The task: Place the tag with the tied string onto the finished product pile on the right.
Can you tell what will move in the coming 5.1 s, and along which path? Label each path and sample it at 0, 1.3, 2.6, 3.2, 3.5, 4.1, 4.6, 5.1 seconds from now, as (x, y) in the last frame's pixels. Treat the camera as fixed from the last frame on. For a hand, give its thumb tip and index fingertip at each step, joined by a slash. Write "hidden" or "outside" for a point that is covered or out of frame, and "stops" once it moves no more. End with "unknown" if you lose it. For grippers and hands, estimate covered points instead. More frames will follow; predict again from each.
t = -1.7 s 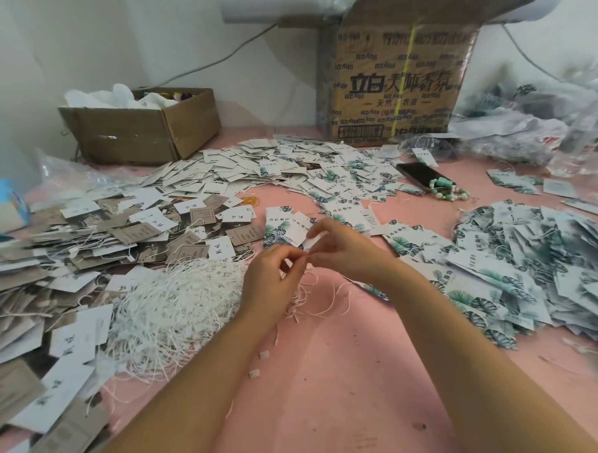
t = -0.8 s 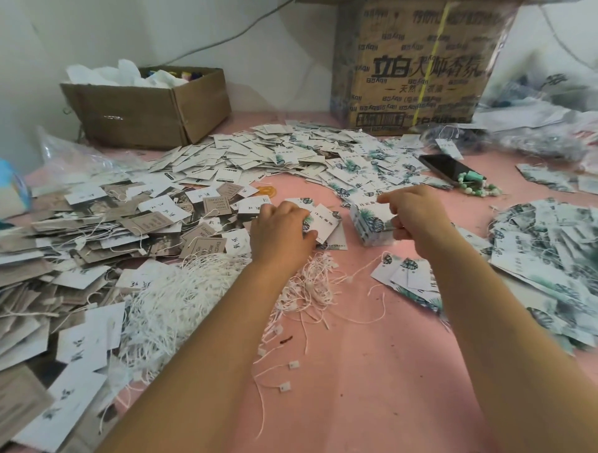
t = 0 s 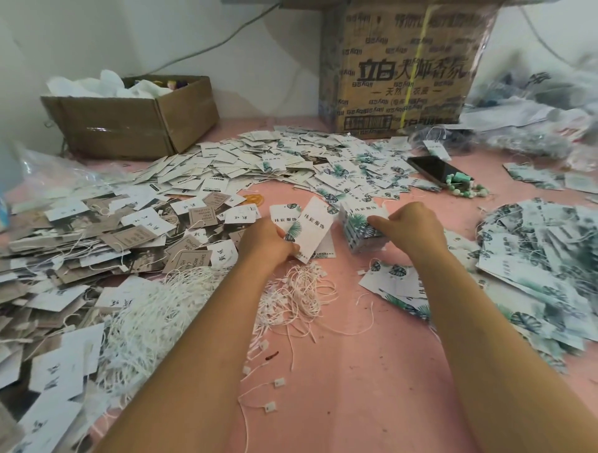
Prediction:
white leaf-print card tag: (311, 229) (305, 222) (311, 258) (319, 264) (320, 266) (314, 266) (313, 265) (322, 276)
translucent leaf-print tag: (364, 219) (326, 222) (310, 252) (317, 258) (317, 259) (311, 260) (310, 259) (318, 268)
left hand: (299, 246)/(286, 242) (315, 258)/(316, 247) (314, 235)/(303, 217) (325, 231)/(328, 219) (331, 229)/(335, 217) (319, 221)/(324, 226) (323, 217)/(324, 215) (326, 219)/(325, 220)
right hand: (369, 216)/(389, 237) (332, 226)/(351, 248) (328, 220)/(322, 221) (328, 227)/(324, 229) (328, 227)/(327, 230) (322, 221)/(323, 229) stops

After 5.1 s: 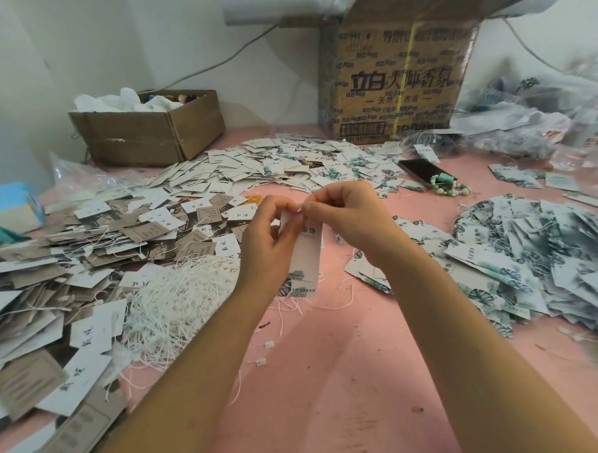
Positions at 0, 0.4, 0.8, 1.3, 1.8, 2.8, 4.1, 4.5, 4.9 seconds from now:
white leaf-print card tag: (300, 252) (303, 255) (303, 256) (300, 261) (301, 260) (304, 250) (282, 241) (296, 253) (305, 260)
translucent leaf-print tag: (303, 252) (305, 255) (306, 256) (302, 261) (303, 260) (307, 250) (285, 241) (295, 252) (309, 263)
left hand: (306, 209)/(303, 209) (303, 209)/(304, 213) (303, 211)/(306, 214) (299, 214)/(304, 218) (298, 214)/(304, 215) (308, 224)/(299, 192) (250, 205)/(251, 204) (277, 214)/(279, 199) (301, 217)/(302, 209)
right hand: (302, 207)/(302, 213) (305, 210)/(305, 217) (307, 208)/(307, 216) (308, 214)/(306, 220) (308, 212)/(308, 220) (309, 210)/(310, 215) (338, 214)/(342, 223) (339, 203)/(342, 201) (306, 215)/(304, 215)

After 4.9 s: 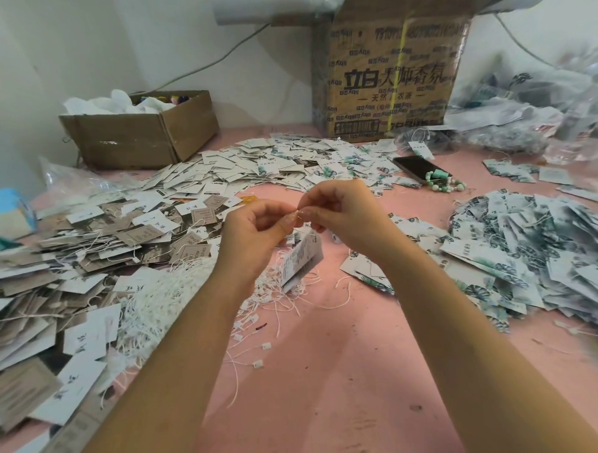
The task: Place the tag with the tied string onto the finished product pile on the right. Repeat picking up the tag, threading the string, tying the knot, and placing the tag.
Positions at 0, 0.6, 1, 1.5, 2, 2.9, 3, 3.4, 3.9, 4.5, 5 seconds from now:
white leaf-print card tag: (301, 260) (301, 260) (301, 260) (296, 261) (298, 261) (296, 237) (298, 238) (378, 265) hidden hidden hidden
translucent leaf-print tag: (305, 263) (304, 265) (304, 265) (302, 264) (304, 265) (300, 236) (303, 237) (379, 264) (377, 270) (373, 273) (373, 273)
white tag string: hidden hidden hidden hidden hidden hidden hidden hidden hidden (346, 283) (332, 273)
left hand: (295, 217)/(296, 209) (300, 217)/(303, 215) (303, 217)/(304, 218) (296, 209)/(295, 206) (308, 215)/(293, 205) (299, 231)/(292, 206) (302, 232)/(295, 208) (308, 266)/(309, 254) (355, 295)/(343, 284) (328, 286)/(334, 275) (314, 266)/(317, 261)
right hand: (301, 214)/(298, 214) (302, 212)/(295, 206) (302, 215)/(299, 211) (298, 209)/(296, 203) (300, 212)/(296, 209) (305, 221)/(299, 226) (304, 228)/(304, 230) (379, 234)/(375, 243) (382, 241)/(383, 235) (360, 261)/(358, 275) (324, 251)/(321, 262)

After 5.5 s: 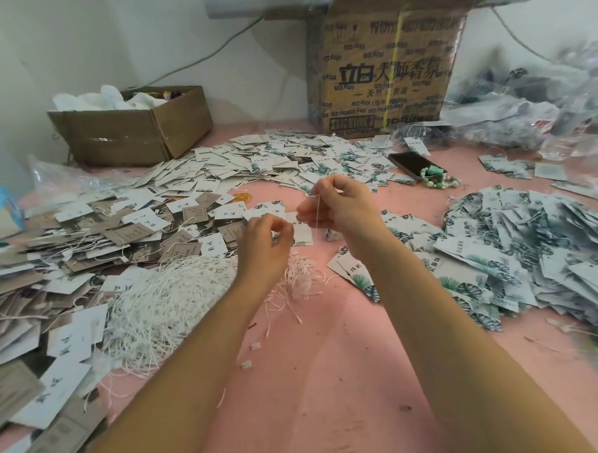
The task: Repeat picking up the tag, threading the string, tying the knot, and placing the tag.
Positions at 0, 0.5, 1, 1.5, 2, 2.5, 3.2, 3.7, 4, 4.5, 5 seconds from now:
white leaf-print card tag: (265, 211) (268, 214) (269, 218) (270, 220) (271, 207) (278, 219) (276, 219) (283, 235) (284, 233) (287, 233) (287, 237)
translucent leaf-print tag: (339, 209) (339, 209) (339, 205) (342, 202) (305, 194) (291, 217) (278, 217) (285, 234) (286, 232) (289, 232) (289, 236)
white tag string: (317, 209) hidden hidden hidden hidden hidden hidden (307, 209) (299, 196) (291, 195) (293, 201)
left hand: (290, 222)/(289, 227) (274, 212)/(249, 233) (262, 226)/(253, 240) (263, 227)/(255, 236) (267, 217)/(268, 224) (288, 214)/(287, 224) (282, 209)/(273, 194) (286, 214)/(286, 204) (289, 212)/(285, 195) (294, 211)/(292, 196) (296, 212)/(297, 202)
right hand: (320, 180)/(311, 192) (347, 194)/(344, 197) (342, 210)/(364, 216) (357, 198)/(367, 194) (313, 203)/(318, 218) (298, 227)/(312, 236) (296, 218)/(306, 227) (314, 201)/(304, 205) (305, 195)/(295, 189) (297, 191)/(294, 194) (295, 195)/(293, 200)

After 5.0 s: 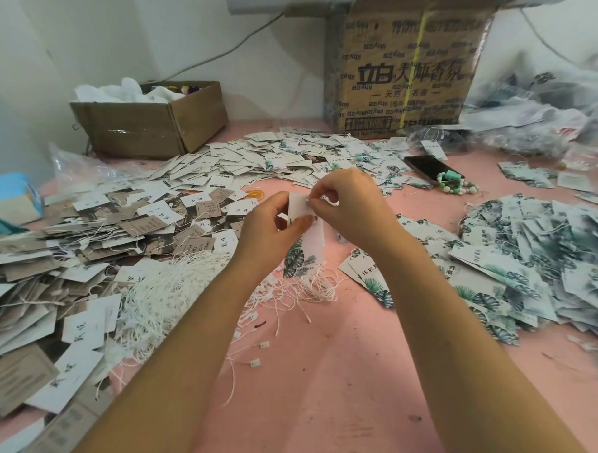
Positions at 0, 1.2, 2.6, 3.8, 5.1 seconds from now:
white leaf-print card tag: (303, 237) (301, 243) (289, 239) (300, 252) (300, 251)
translucent leaf-print tag: (306, 237) (304, 243) (293, 239) (304, 257) (303, 256)
white tag string: (308, 201) (300, 209) (312, 202) (302, 210) (301, 202)
left hand: (311, 212)/(313, 202) (294, 210)/(297, 218) (274, 203)/(276, 195) (300, 205)/(293, 190) (302, 201)/(301, 192)
right hand: (311, 195)/(308, 200) (305, 208)/(300, 217) (348, 186)/(353, 194) (300, 199)/(295, 200) (300, 193)/(299, 191)

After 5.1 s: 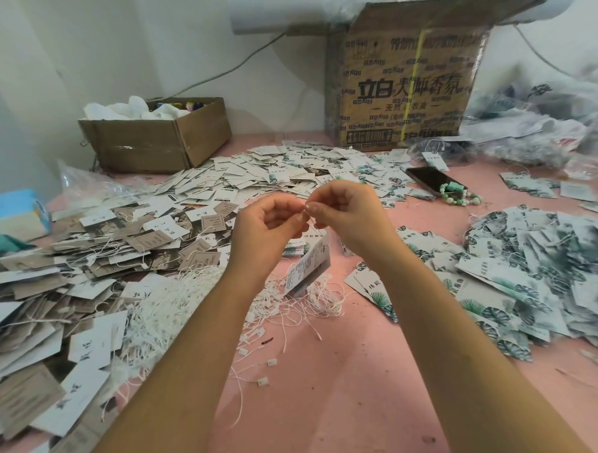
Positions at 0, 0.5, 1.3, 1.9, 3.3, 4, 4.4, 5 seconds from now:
white leaf-print card tag: (306, 266) (305, 264) (301, 269) (309, 250) (387, 274) hidden hidden hidden
translucent leaf-print tag: (310, 271) (308, 269) (304, 271) (312, 246) (389, 273) (386, 288) stops
white tag string: (307, 217) (306, 215) (310, 225) (328, 210) hidden hidden hidden hidden
white tag string: hidden hidden hidden hidden hidden (296, 282) (305, 249) (354, 219)
left hand: (308, 216)/(307, 208) (304, 210)/(304, 207) (312, 215)/(305, 212) (322, 254)/(322, 236) (323, 283)/(317, 269) (295, 283)/(298, 283) (305, 250)/(304, 250) (307, 259)/(302, 254)
right hand: (306, 208)/(305, 207) (305, 209)/(305, 207) (304, 209)/(305, 210) (335, 185)/(333, 190) (388, 246)/(383, 253) (388, 246)/(387, 250) (304, 238)/(313, 278) (355, 199)/(344, 203)

